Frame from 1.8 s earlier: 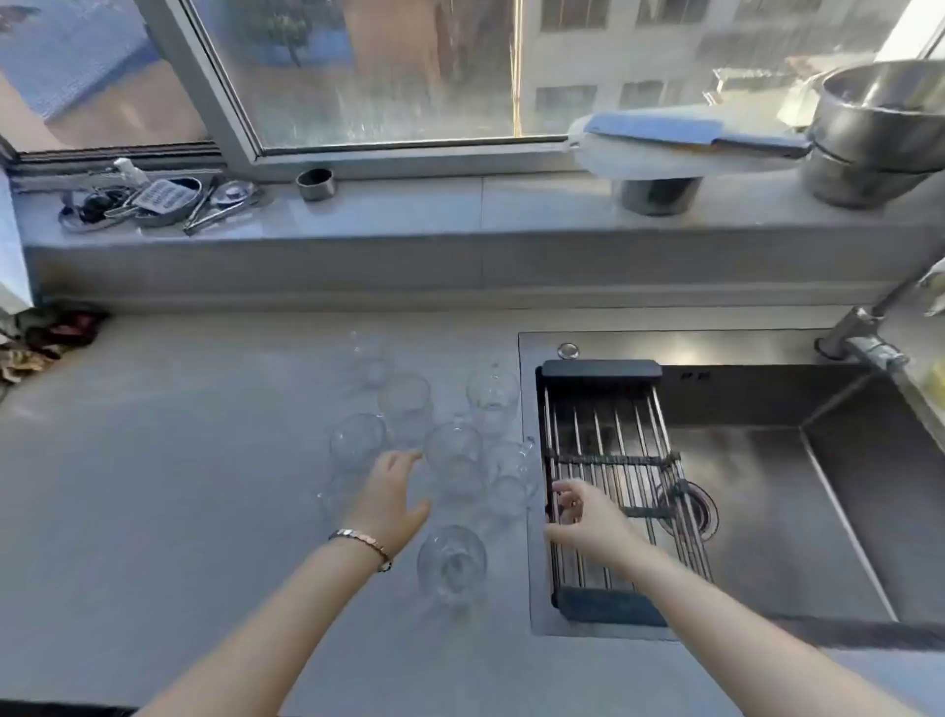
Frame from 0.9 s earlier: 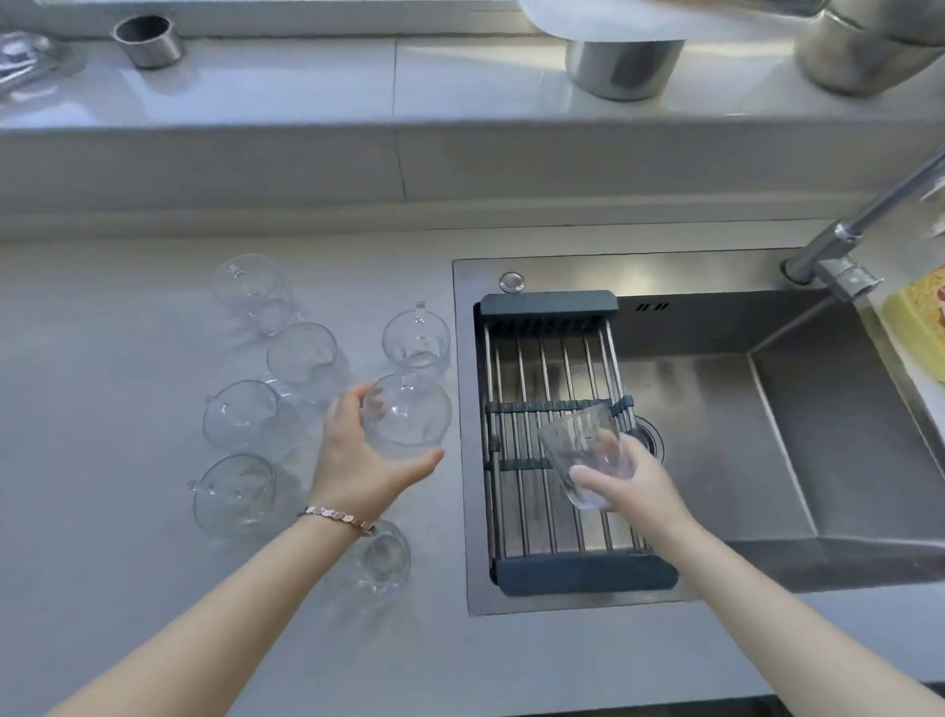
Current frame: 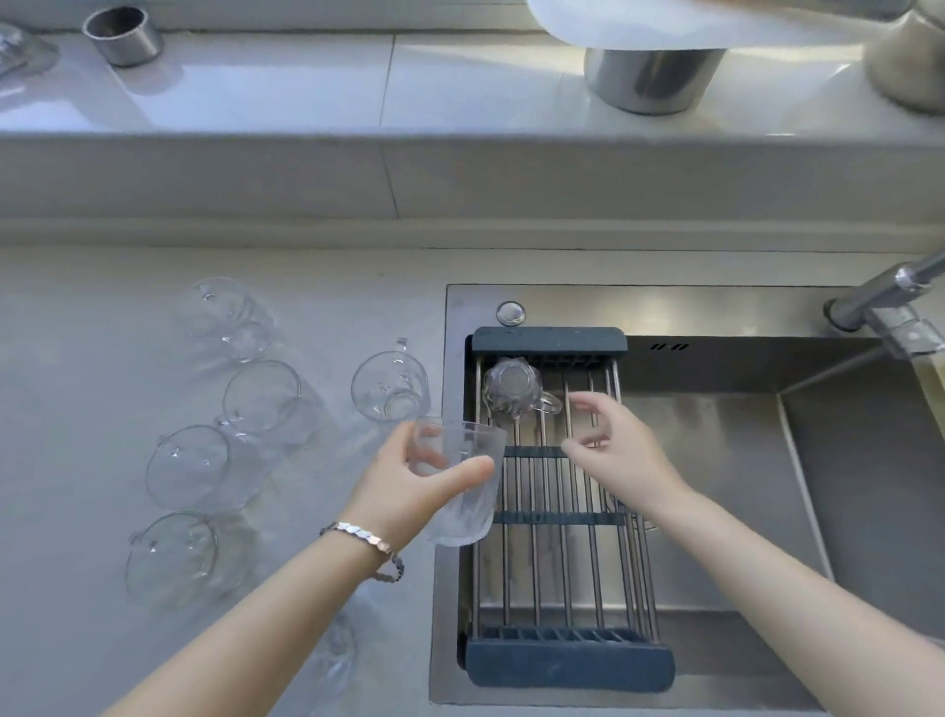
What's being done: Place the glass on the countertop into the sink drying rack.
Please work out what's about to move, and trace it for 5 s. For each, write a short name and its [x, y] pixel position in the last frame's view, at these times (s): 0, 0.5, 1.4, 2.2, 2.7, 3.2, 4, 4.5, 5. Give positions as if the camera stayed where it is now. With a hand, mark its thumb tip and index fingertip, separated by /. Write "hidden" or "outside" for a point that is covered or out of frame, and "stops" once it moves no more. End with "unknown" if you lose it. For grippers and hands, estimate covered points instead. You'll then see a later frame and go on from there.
clear glass mug: [461, 480] [615, 394] [580, 384] stops
clear glass mug: [390, 387] [390, 387] [390, 387] [546, 477] [511, 451] [517, 439] stops
clear glass mug: [269, 402] [269, 402] [269, 402] [374, 448] [394, 473] [590, 487] [587, 445] stops
clear glass mug: [319, 658] [319, 658] [319, 658] [319, 658] [319, 658] hidden hidden [317, 651] [483, 616]
clear glass mug: [199, 469] [199, 469] [199, 469] [199, 469] [199, 469] [199, 469] [199, 469] [203, 468] [271, 466]
left hand: [495, 455]/[451, 433] [553, 388]/[528, 409] [385, 416]/[374, 345] [392, 491]/[360, 398] [417, 515]/[382, 413] [570, 426]/[546, 446] [504, 463]/[520, 414] [226, 490]/[172, 419] [301, 501]/[258, 415]
right hand: [561, 440]/[556, 388] [595, 429]/[626, 358] [480, 448]/[491, 390] [529, 508]/[558, 446] [515, 473]/[540, 414] [580, 534]/[599, 445] [588, 476]/[598, 424] [333, 716]/[322, 572] [450, 636]/[486, 544]

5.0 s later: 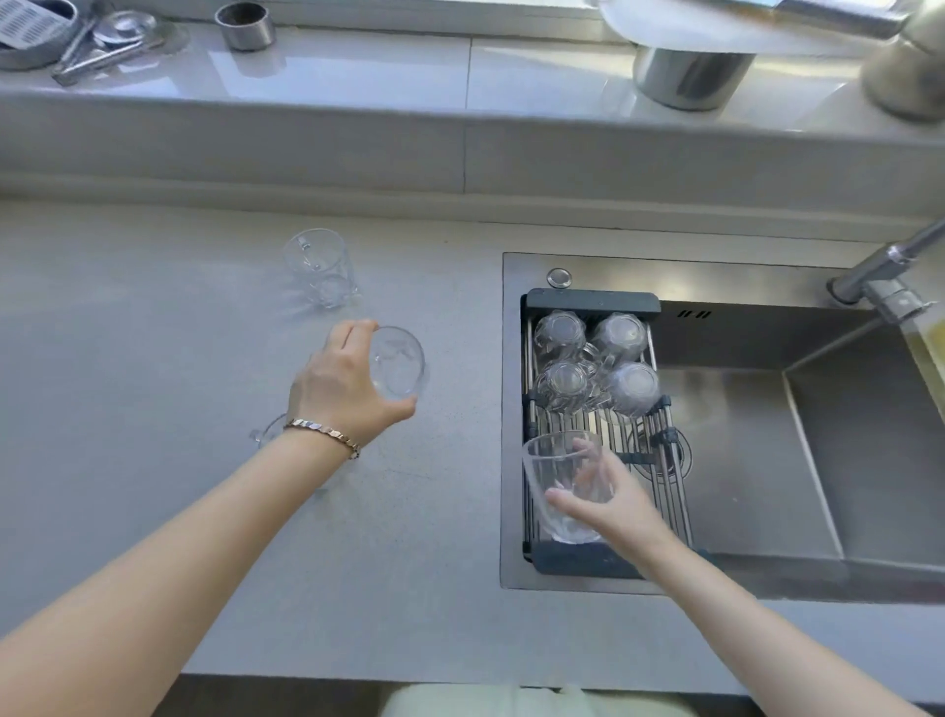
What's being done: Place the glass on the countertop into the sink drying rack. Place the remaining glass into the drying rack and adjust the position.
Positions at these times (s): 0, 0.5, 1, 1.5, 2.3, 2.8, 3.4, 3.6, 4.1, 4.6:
clear glass mug: [567, 485] [600, 445] [573, 438] [581, 430] [567, 439] stops
clear glass mug: [390, 365] [491, 441] [510, 441] [678, 450] [637, 441] stops
clear glass mug: [320, 268] [320, 268] [320, 268] [320, 268] [320, 268] [320, 268] [324, 269] [324, 265] [543, 441] [583, 494]
clear glass mug: [283, 441] [283, 441] [283, 441] [283, 441] [283, 441] [314, 440] [250, 312] [252, 304] [353, 371] [479, 494]
left hand: [412, 395]/[376, 326] [508, 471]/[482, 389] [537, 456]/[485, 391] [623, 435]/[582, 396] [563, 459]/[586, 413] [344, 465]/[312, 393] [279, 329]/[248, 281] [280, 323]/[254, 272] [379, 389]/[360, 325] [512, 516]/[479, 428]
right hand: [540, 499]/[559, 442] [569, 447]/[620, 424] [597, 487]/[599, 421] [664, 481]/[692, 417] [627, 445]/[658, 421] [480, 453]/[475, 438] [306, 308]/[357, 251] [306, 295]/[341, 256] [522, 452]/[551, 407] [564, 514]/[583, 465]

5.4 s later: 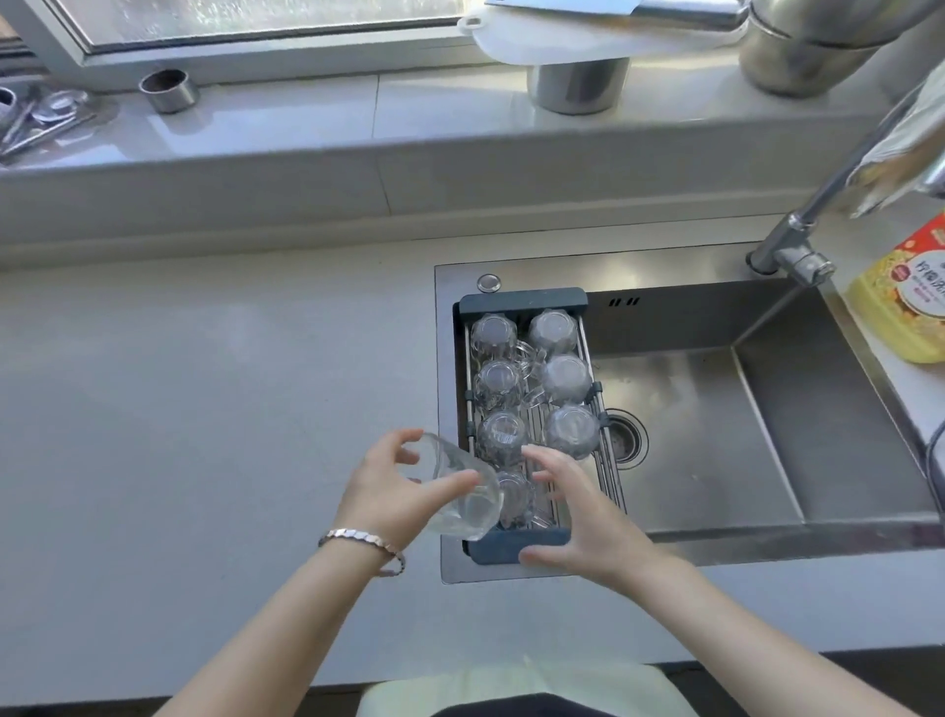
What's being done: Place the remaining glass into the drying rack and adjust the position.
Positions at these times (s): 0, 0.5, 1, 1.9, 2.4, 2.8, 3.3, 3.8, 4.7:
clear glass mug: [552, 334] [552, 334] [552, 334] [552, 334] [552, 334] [548, 329] [573, 286] [544, 331] [544, 331]
clear glass mug: [456, 486] [618, 470] [595, 465] [563, 492] stops
left hand: [475, 470]/[428, 426] [541, 467]/[528, 434] [511, 515]/[521, 469] [509, 509]/[526, 464] [476, 348]/[487, 325] [483, 351]/[521, 320] [495, 351]/[504, 314] [493, 349]/[499, 307] [497, 348]/[499, 303]
right hand: [516, 551]/[509, 452] [598, 497]/[614, 429] [568, 467]/[610, 436] [586, 512]/[540, 474] [568, 332]/[577, 309] [529, 339]/[554, 309] [586, 315]/[564, 263] [559, 325]/[523, 343] [530, 348]/[553, 323]

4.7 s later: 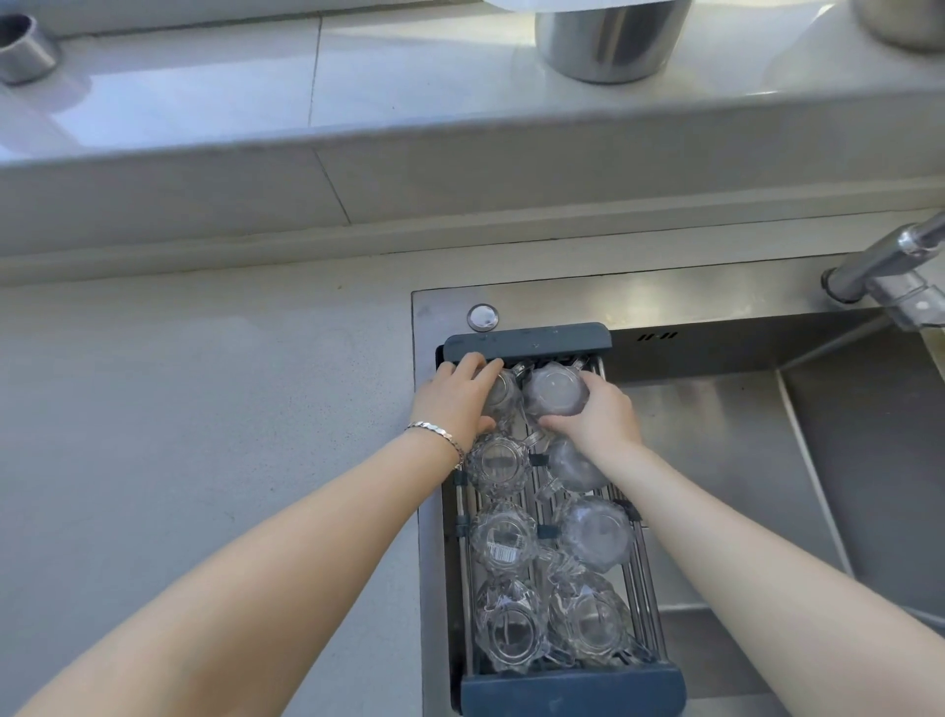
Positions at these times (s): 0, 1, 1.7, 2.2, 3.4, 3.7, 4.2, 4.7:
clear glass mug: [573, 463] [650, 459] [609, 502] [570, 453] stops
clear glass mug: [594, 532] [594, 532] [594, 532] [594, 532] [584, 533] [629, 557] [646, 558] [590, 547]
left hand: [493, 412]/[496, 348] [548, 495]/[531, 407] [551, 458]/[544, 411] [504, 485]/[498, 422] [475, 558]/[535, 517] [477, 558]/[526, 509] [508, 567]/[510, 500] [514, 566]/[518, 493]
right hand: [537, 416]/[567, 374] [617, 440]/[657, 420] [582, 544]/[624, 457] [534, 463]/[598, 442] [592, 577]/[563, 496] [637, 587]/[605, 505] [608, 563]/[657, 527] [588, 498]/[624, 515]

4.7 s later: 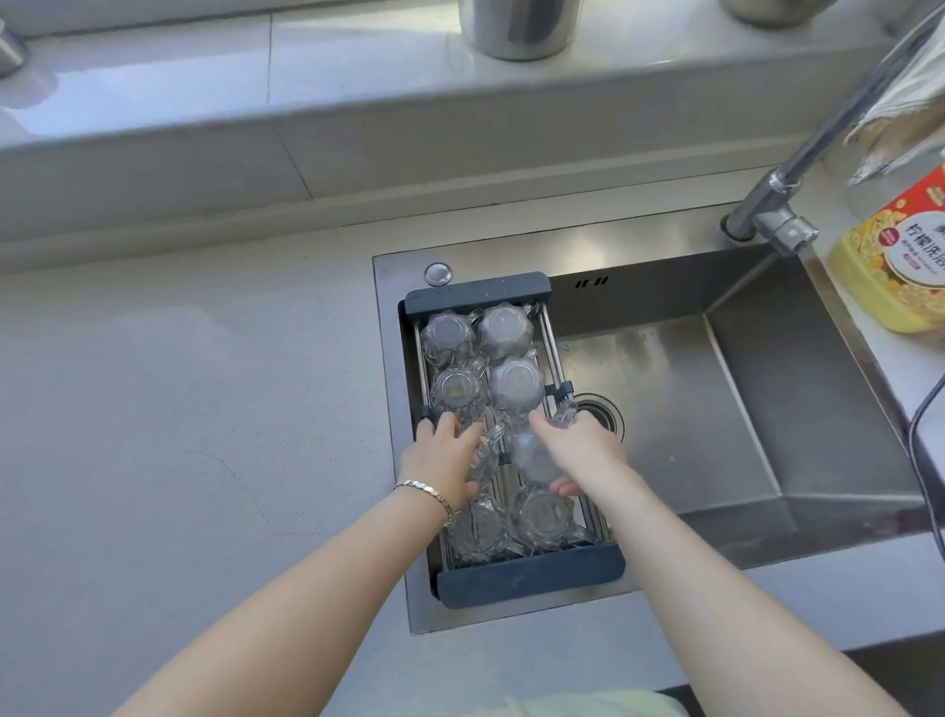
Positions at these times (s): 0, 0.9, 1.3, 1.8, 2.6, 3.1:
clear glass mug: [542, 514] [542, 514] [538, 504] [605, 485] [547, 512] [543, 510]
left hand: [479, 477]/[478, 418] [476, 487]/[479, 424] [462, 542]/[516, 501] [491, 539]/[471, 486] [495, 543]/[476, 486] [494, 541]/[478, 472]
right hand: [535, 407]/[570, 426] [555, 474]/[564, 431] [505, 521]/[554, 473] [595, 531]/[611, 441] [550, 539]/[569, 484] [536, 544]/[561, 491]

